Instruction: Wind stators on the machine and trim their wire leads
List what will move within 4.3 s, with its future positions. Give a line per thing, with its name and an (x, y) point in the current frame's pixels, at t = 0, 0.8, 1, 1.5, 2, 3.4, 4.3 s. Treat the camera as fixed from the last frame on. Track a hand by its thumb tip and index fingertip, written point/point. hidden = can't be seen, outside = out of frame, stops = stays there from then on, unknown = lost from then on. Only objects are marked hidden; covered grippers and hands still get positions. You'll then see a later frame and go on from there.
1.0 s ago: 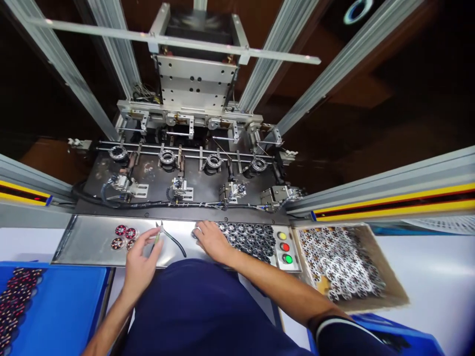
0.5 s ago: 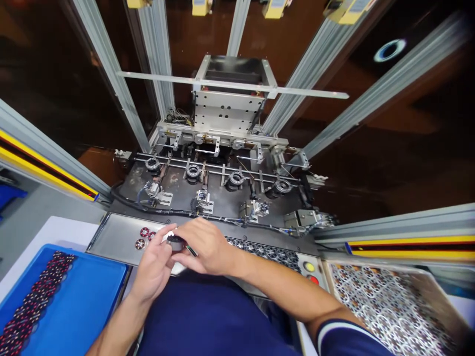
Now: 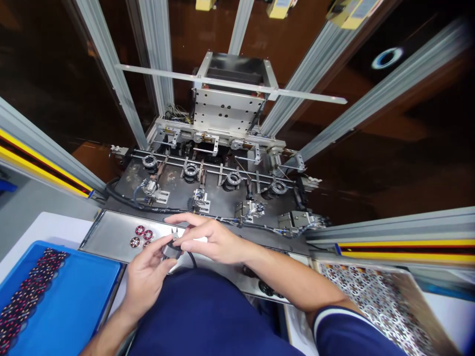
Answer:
black and silver stator core: (172, 250) (192, 166) (191, 168) (192, 166) (190, 169) (196, 165) (196, 165)
left hand: (176, 257)/(171, 238) (161, 248)/(154, 233) (161, 250)/(155, 237) (165, 248)/(161, 237) (169, 247)/(166, 239) (223, 258)/(225, 251) (213, 248)/(216, 237)
right hand: (182, 251)/(173, 251) (194, 166)/(192, 171) (193, 168)/(192, 172) (187, 169)/(190, 168) (188, 171)/(190, 170) (272, 262)/(268, 246) (230, 252)/(221, 251)

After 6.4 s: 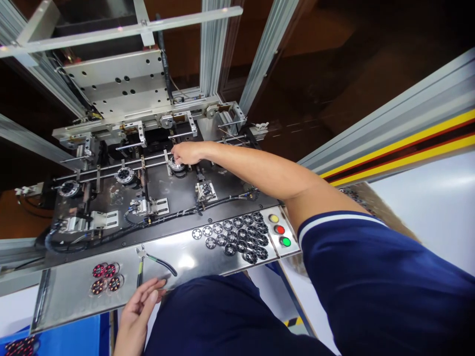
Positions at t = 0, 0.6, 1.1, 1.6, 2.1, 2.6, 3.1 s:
black and silver stator core: hidden hidden (253, 256) (206, 259) (184, 252) (177, 268) (159, 275)
left hand: (156, 290)/(157, 279) (159, 289)/(160, 278) (177, 278)/(177, 265) (184, 277)/(185, 265) (192, 258)/(195, 250) (188, 270)/(191, 262) (151, 279)/(164, 256)
right hand: (176, 166)/(179, 166) (173, 165)/(176, 163) (257, 262)/(252, 258) (199, 263)/(202, 263) (260, 269)/(257, 259) (202, 268)/(203, 267) (158, 284)/(153, 272)

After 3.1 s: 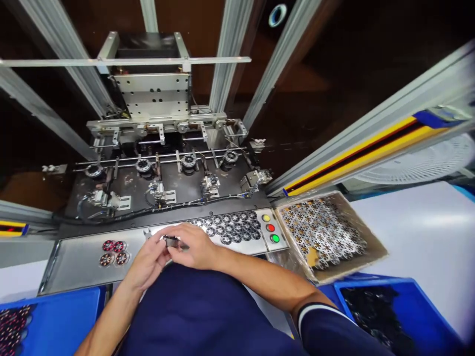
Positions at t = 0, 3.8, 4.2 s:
black and silver stator core: (171, 241) hidden (230, 155)
right hand: (170, 248)/(167, 238) (220, 159)/(204, 153) (207, 165)/(188, 165)

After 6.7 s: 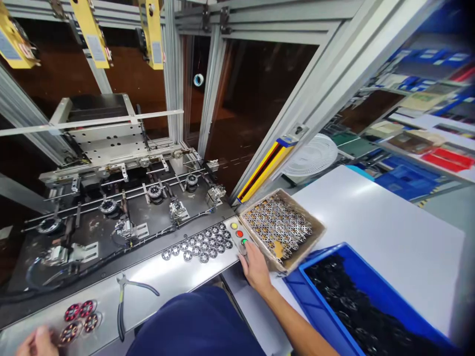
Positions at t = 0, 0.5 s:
right hand: (240, 255)/(243, 241) (238, 242)/(238, 234)

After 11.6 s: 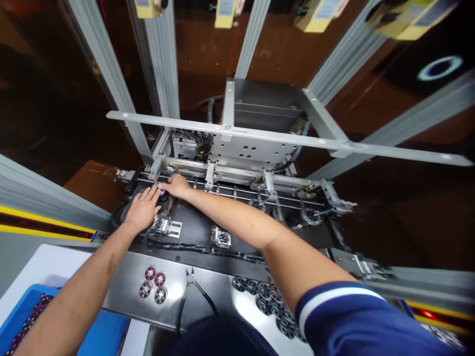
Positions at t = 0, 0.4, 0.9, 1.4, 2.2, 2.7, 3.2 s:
left hand: (159, 205)/(162, 190) (158, 205)/(161, 188) (178, 208)/(176, 189) (210, 211)/(212, 193) (204, 215)/(212, 194) (232, 214)/(225, 198) (265, 222)/(267, 204)
right hand: (158, 186)/(165, 185) (226, 204)/(224, 201) (210, 199)/(211, 194) (213, 176)/(215, 176) (277, 202)/(279, 207) (268, 203)/(269, 201) (266, 183)/(268, 182)

